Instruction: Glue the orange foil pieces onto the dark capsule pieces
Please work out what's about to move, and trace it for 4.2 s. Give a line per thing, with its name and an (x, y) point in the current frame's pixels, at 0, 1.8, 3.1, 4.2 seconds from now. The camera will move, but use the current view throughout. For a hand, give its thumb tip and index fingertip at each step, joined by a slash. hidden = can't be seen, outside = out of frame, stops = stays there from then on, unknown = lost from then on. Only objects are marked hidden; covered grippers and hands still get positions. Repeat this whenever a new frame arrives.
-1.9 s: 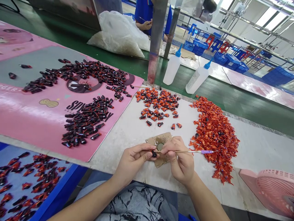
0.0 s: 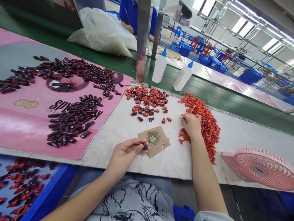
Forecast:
wooden stick with purple end: (189, 117) hidden (163, 150) (167, 146)
dark capsule piece: (145, 147) (135, 139) (145, 143) (150, 140)
left hand: (148, 145)/(145, 141) (130, 137)/(141, 132) (146, 140)/(151, 144) (153, 141)/(154, 140)

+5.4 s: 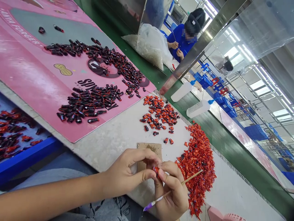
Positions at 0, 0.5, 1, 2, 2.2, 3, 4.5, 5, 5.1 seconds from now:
wooden stick with purple end: (174, 190) (167, 193) (163, 179) (169, 169) (168, 170) (166, 177) (170, 185) (210, 183) (205, 173)
dark capsule piece: hidden hidden hidden (119, 131) (140, 152) (143, 154) (145, 162) stops
left hand: (157, 170)/(159, 166) (154, 169)/(151, 178) (154, 161)/(154, 164) (116, 133)/(123, 134) (142, 153)/(141, 149) (147, 152)/(144, 150) (147, 165)/(148, 158) stops
right hand: (158, 175)/(155, 174) (156, 185)/(155, 167) (158, 171)/(151, 165) (163, 159)/(155, 164) (163, 159)/(155, 165) (163, 164)/(153, 174) (167, 165)/(158, 178) (221, 181)/(205, 157) (203, 162)/(193, 152)

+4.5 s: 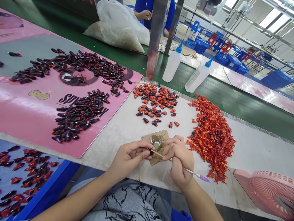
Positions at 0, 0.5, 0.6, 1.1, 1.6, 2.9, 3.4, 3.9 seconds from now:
wooden stick with purple end: (181, 168) (226, 155) (220, 144) (199, 146) (199, 159) (172, 168) (164, 169) (162, 170)
dark capsule piece: (151, 152) (151, 152) (150, 153) (149, 155) (150, 161) (146, 152) (143, 152) (143, 155)
orange foil piece: hidden hidden hidden hidden (169, 154) (150, 153) (146, 152) (146, 157)
left hand: (155, 155)/(154, 148) (154, 156)/(153, 149) (154, 157)/(153, 149) (149, 154)/(149, 150) (149, 160)/(150, 157) (149, 153)/(148, 149) (148, 153)/(147, 150) (142, 151)/(148, 155)
right hand: (173, 149)/(167, 164) (239, 148)/(215, 128) (214, 134)/(201, 126) (191, 139)/(189, 141) (171, 153)/(172, 153) (150, 156)/(148, 152) (142, 162)/(144, 151) (147, 159)/(142, 156)

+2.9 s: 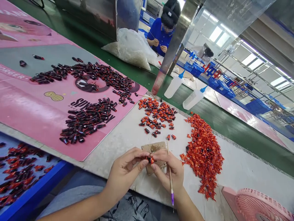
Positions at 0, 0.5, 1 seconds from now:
wooden stick with purple end: (170, 175) (164, 176) (162, 176)
left hand: (151, 161)/(151, 157) (150, 161)/(150, 158) (144, 159)/(151, 163)
right hand: (152, 164)/(151, 160) (145, 168)/(148, 159) (149, 166)/(146, 163)

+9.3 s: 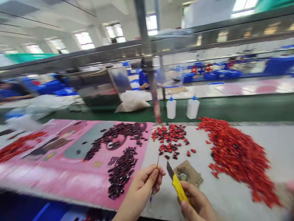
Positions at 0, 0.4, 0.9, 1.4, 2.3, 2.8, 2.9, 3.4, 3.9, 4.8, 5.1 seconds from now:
wooden stick with purple end: (154, 181) outside hidden hidden hidden hidden hidden hidden hidden hidden hidden
left hand: (162, 168)/(162, 179) outside unknown

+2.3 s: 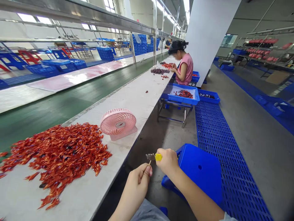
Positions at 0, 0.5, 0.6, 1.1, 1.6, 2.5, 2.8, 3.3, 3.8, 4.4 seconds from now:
wooden stick with purple end: (149, 166) (135, 171) (133, 164) (138, 166) (136, 166) (129, 177) (128, 181) (128, 187) (123, 178) (120, 179)
yellow utility knife: (158, 157) (182, 137) (183, 137) (146, 167) (147, 163) (149, 163) (144, 174) (176, 134) (144, 171) (144, 167)
left hand: (155, 165)/(147, 179) (141, 167)/(134, 182) (134, 169)/(128, 184) (141, 169)/(138, 182) (142, 166)/(138, 180) (133, 175)/(135, 189) (136, 182)/(141, 189) (134, 182)/(131, 197) (126, 180)/(130, 189) (123, 176)/(130, 189)
right hand: (158, 158)/(156, 158) (168, 139)/(170, 139) (173, 137)/(175, 139) (146, 169)/(143, 173) (145, 166)/(143, 170) (142, 161)/(151, 168) (141, 172)/(141, 176) (167, 136)/(166, 144) (138, 164)/(145, 176) (134, 165)/(146, 172)

